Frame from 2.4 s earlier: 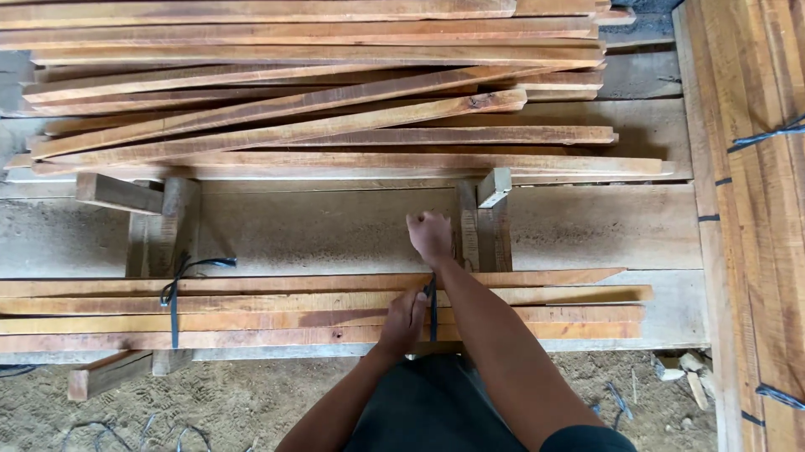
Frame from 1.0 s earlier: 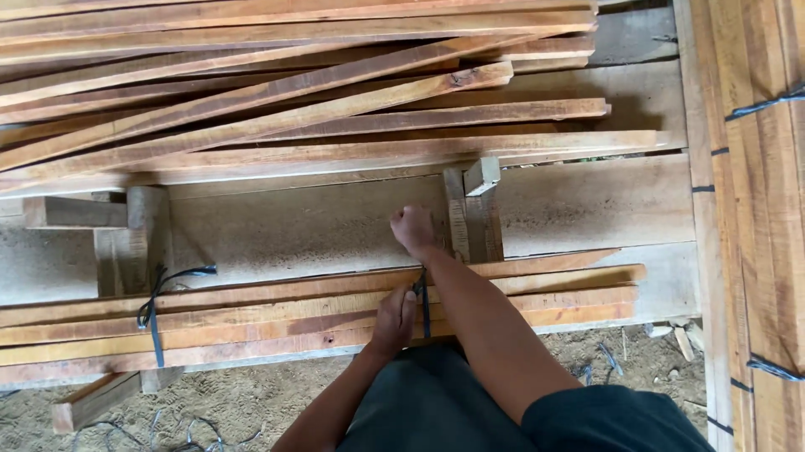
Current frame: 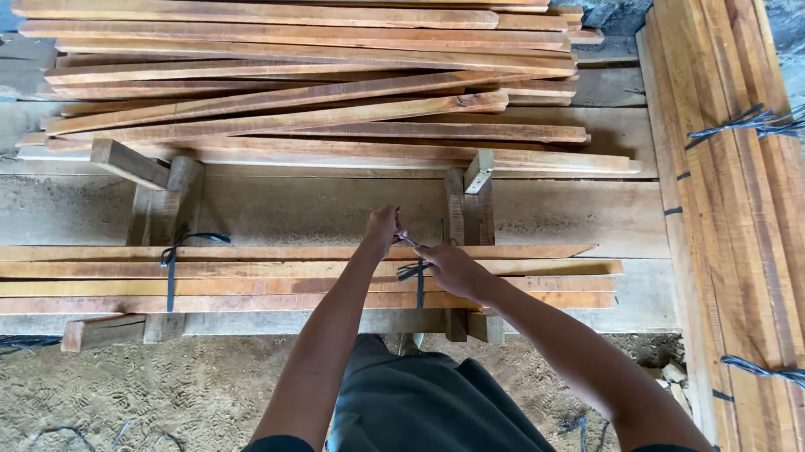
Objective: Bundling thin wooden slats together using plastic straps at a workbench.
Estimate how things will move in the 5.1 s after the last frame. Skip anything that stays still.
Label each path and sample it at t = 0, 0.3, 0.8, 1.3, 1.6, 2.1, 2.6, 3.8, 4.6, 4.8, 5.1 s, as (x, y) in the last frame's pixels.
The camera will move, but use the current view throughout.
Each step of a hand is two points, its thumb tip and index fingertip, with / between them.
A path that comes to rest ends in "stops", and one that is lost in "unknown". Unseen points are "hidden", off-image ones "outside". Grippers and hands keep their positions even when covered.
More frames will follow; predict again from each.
left hand: (392, 208)/(398, 218) (392, 206)/(404, 223) (422, 233)/(415, 255) (422, 225)/(426, 237) (432, 239)/(428, 241) (438, 245)/(424, 239) (428, 243)/(420, 245) (419, 247)/(406, 235) stops
right hand: (430, 266)/(414, 247) (425, 265)/(413, 248) (427, 263)/(417, 252) (445, 263)/(433, 240) (457, 244)/(442, 224) (427, 213)/(416, 188) (429, 234)/(421, 201) (429, 246)/(424, 236) stops

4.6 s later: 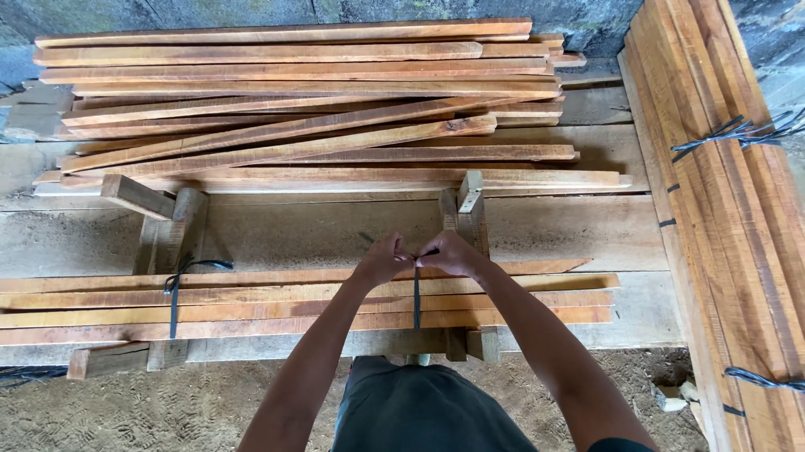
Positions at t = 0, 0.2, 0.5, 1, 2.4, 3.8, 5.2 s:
left hand: (417, 266)/(396, 252) (415, 265)/(398, 253) (414, 263)/(397, 253) (416, 263)/(399, 256) (416, 263)/(403, 254) (408, 262)/(403, 264) (412, 270)/(393, 268)

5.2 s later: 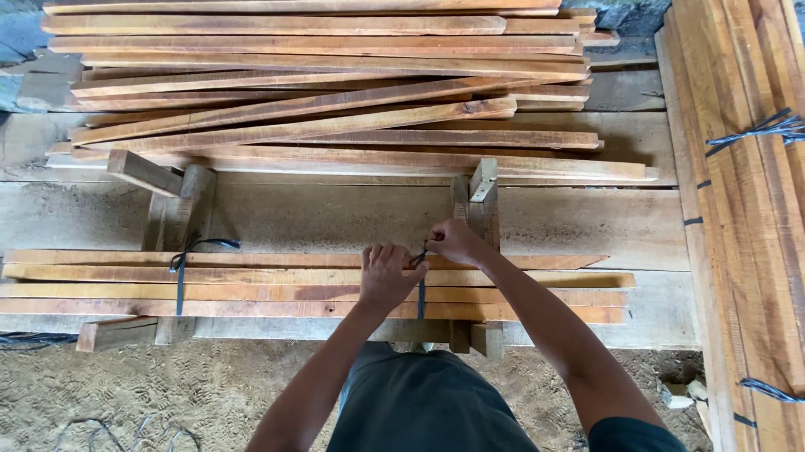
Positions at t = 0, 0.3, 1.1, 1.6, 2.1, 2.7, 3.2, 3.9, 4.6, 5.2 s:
bundle of wooden slats: (302, 285) (302, 285) (302, 285) (302, 285) (322, 287) (320, 288) (328, 280) (319, 283) (319, 282) (332, 261)
black plastic strap: (421, 276) (424, 279) (419, 267) (423, 274) (425, 268) (429, 259) (438, 275) (426, 271) (425, 283) (452, 269)
left hand: (426, 263)/(407, 260) (421, 264)/(412, 270) (419, 268)/(411, 279) (396, 258)/(397, 259) (332, 275)/(319, 251) (256, 286)/(248, 263) (284, 247)/(277, 257) (270, 245)/(261, 264) (273, 315)/(254, 264) (260, 276)/(279, 238)
right hand: (430, 245)/(436, 250) (426, 242)/(437, 250) (410, 224)/(423, 231) (417, 221)/(424, 237) (419, 258)/(425, 237) (398, 299)/(426, 268) (334, 250)/(366, 268) (334, 248)/(363, 266) (335, 323)/(347, 272) (392, 288)/(373, 247)

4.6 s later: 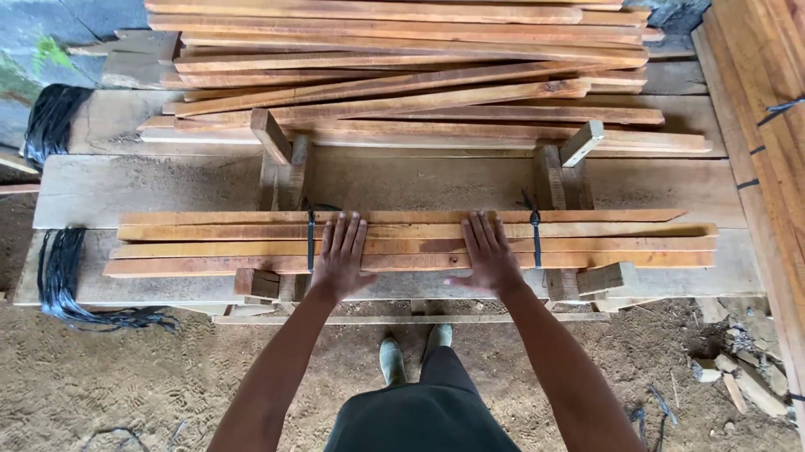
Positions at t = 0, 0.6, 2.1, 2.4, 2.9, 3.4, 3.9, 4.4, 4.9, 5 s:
bundle of wooden slats: (419, 241) (424, 226) (430, 194) (427, 195) (427, 196) (429, 197) (432, 196) (419, 196) stops
black plastic strap: (536, 229) (549, 221) (559, 194) (559, 193) (559, 191) (556, 193) (547, 195) (539, 197) hidden hidden
left hand: (371, 277)/(364, 221) (355, 241)/(373, 204) (397, 210)/(388, 183) (393, 210)/(389, 183) (391, 209)/(388, 184) (410, 207)/(404, 182) (451, 211)/(441, 185) (451, 213)/(436, 186) (544, 215)/(539, 188) (544, 214)/(540, 188)
right hand: (446, 275)/(464, 221) (490, 243)/(469, 207) (462, 209)/(473, 186) (469, 209)/(470, 182) (470, 207)/(466, 179) (465, 209)/(467, 183) (527, 208)/(520, 184) (632, 212)/(632, 190) (627, 212)/(625, 189) (626, 212)/(623, 188)

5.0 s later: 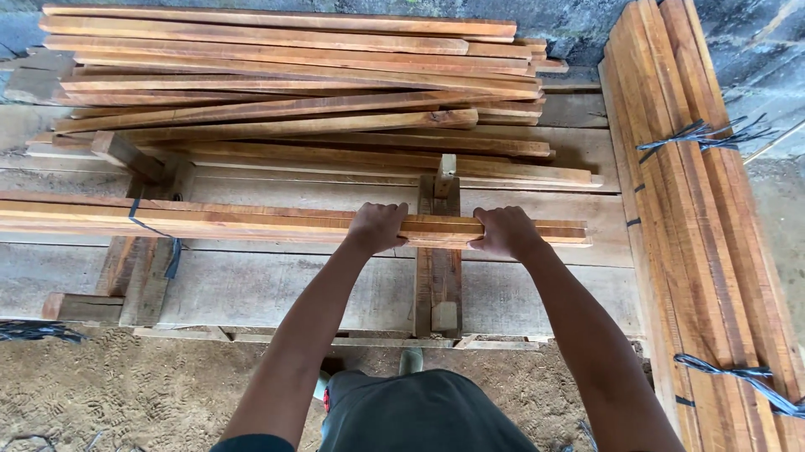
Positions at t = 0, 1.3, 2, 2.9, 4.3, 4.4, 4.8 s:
bundle of wooden slats: (258, 222) (259, 223) (271, 222) (278, 226) (274, 226) (273, 226) (267, 228)
black plastic strap: hidden (389, 226) (396, 227) (396, 223) (395, 228) (393, 228) (352, 234)
left hand: (400, 243)/(397, 217) (361, 242)/(353, 216) (294, 238)/(281, 213) (299, 241)/(288, 214) (294, 240)/(289, 214) (289, 240)/(285, 214) (111, 233)/(110, 204)
right hand: (474, 246)/(477, 222) (427, 245)/(437, 218) (407, 244)/(433, 225) (319, 243)/(341, 219) (321, 247)/(343, 224) (318, 247)/(342, 224) (199, 241)/(234, 218)

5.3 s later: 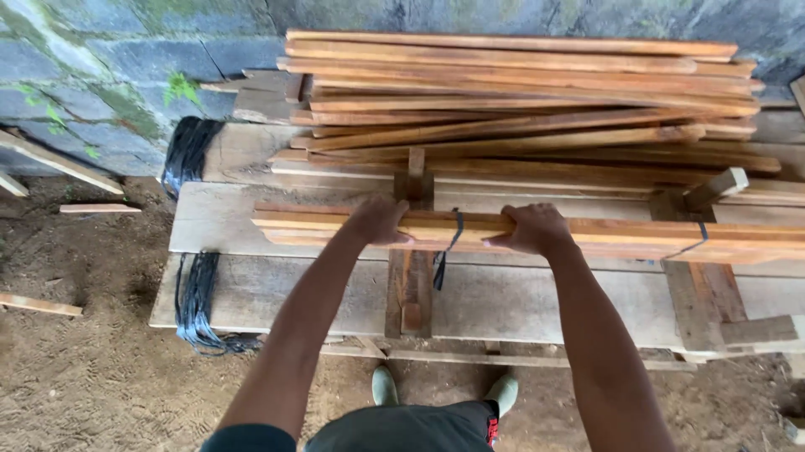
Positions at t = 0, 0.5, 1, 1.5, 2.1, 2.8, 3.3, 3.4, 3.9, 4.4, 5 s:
bundle of wooden slats: (572, 236) (577, 236) (576, 237) (572, 237) (544, 240) (549, 246) (550, 248) (547, 248) (550, 245) (544, 242) (540, 242)
black plastic strap: (701, 237) (701, 235) (699, 231) (693, 236) (658, 238) (650, 253) (650, 253) (647, 253) (649, 249) (645, 246) (641, 245)
left hand: (408, 238)/(402, 211) (414, 241)/(403, 210) (409, 244)/(398, 218) (403, 245)/(395, 215) (286, 247)/(286, 211) (288, 247)/(281, 220) (286, 244)/(279, 219) (284, 246)/(265, 208) (289, 247)/(282, 211) stops
right hand: (491, 244)/(506, 225) (492, 244)/(508, 224) (490, 244)/(505, 224) (488, 252)/(504, 226) (396, 251)/(416, 228) (367, 254)/(376, 212) (352, 247)/(374, 211) (342, 247)/(363, 208) (348, 248)/(361, 214) (310, 244)/(323, 211) (300, 243)/(311, 212)

